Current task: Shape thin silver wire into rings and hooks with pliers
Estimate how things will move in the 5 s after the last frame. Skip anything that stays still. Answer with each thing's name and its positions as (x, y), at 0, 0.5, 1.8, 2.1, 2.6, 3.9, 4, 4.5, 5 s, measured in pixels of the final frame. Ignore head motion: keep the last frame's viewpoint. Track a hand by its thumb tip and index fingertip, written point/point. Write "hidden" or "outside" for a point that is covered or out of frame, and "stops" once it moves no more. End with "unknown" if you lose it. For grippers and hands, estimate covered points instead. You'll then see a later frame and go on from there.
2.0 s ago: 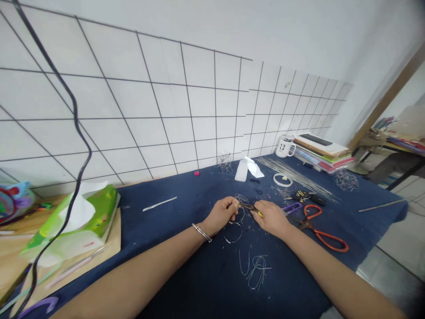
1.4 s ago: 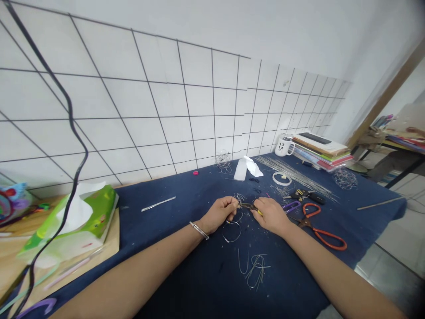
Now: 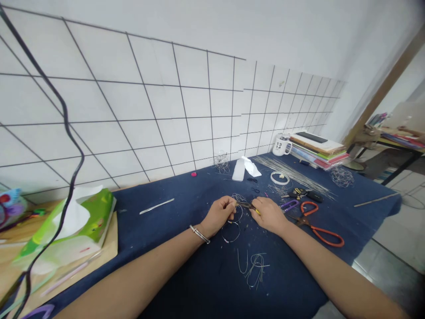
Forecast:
right hand: (253, 210)/(256, 210) (254, 210)/(256, 211) (237, 219)/(244, 210) (238, 220)/(244, 210) (246, 207)/(250, 205) (248, 209)/(248, 209) (248, 207)/(248, 209) (250, 208)/(249, 208) (248, 214)/(247, 215)

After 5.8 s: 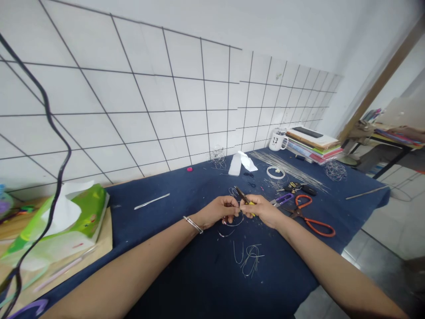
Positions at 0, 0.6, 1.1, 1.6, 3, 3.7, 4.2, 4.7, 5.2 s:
left hand: (239, 211)/(239, 210) (240, 212)/(237, 210) (239, 206)/(236, 205) (235, 199)/(233, 197) (236, 202)/(233, 199) stops
right hand: (243, 208)/(243, 208) (242, 206)/(242, 206) (246, 205)/(246, 206) (255, 203)/(254, 200) (251, 207)/(254, 206) stops

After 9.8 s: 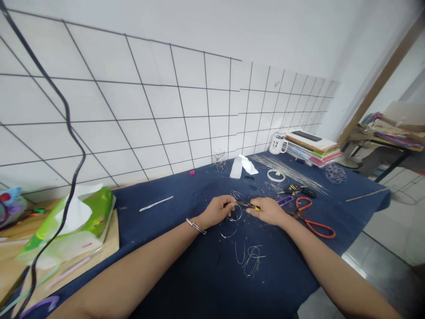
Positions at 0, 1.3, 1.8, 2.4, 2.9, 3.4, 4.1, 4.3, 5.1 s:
left hand: (235, 204)/(236, 208) (231, 198)/(234, 201) (232, 199)/(234, 200) (232, 201)/(235, 202) (231, 199)/(234, 201) (228, 197)/(232, 198) (230, 199)/(233, 201) stops

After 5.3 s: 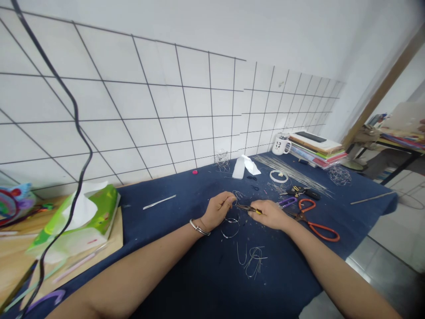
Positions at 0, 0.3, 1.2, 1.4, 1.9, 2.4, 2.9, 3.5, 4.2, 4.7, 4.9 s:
yellow-handled pliers: (251, 209) (253, 206) (249, 202) (251, 201) (252, 200) (248, 202) (243, 188) (235, 188) (246, 190) (250, 198) (250, 196)
right hand: (252, 214)/(256, 216) (251, 211)/(256, 213) (247, 210)/(249, 212) (248, 208)/(249, 211) (249, 206)/(249, 209) (249, 212)/(248, 213) (245, 196)/(244, 192) (239, 195)/(237, 192) (244, 196)/(243, 197) (251, 205)/(253, 203) (252, 203)/(255, 202)

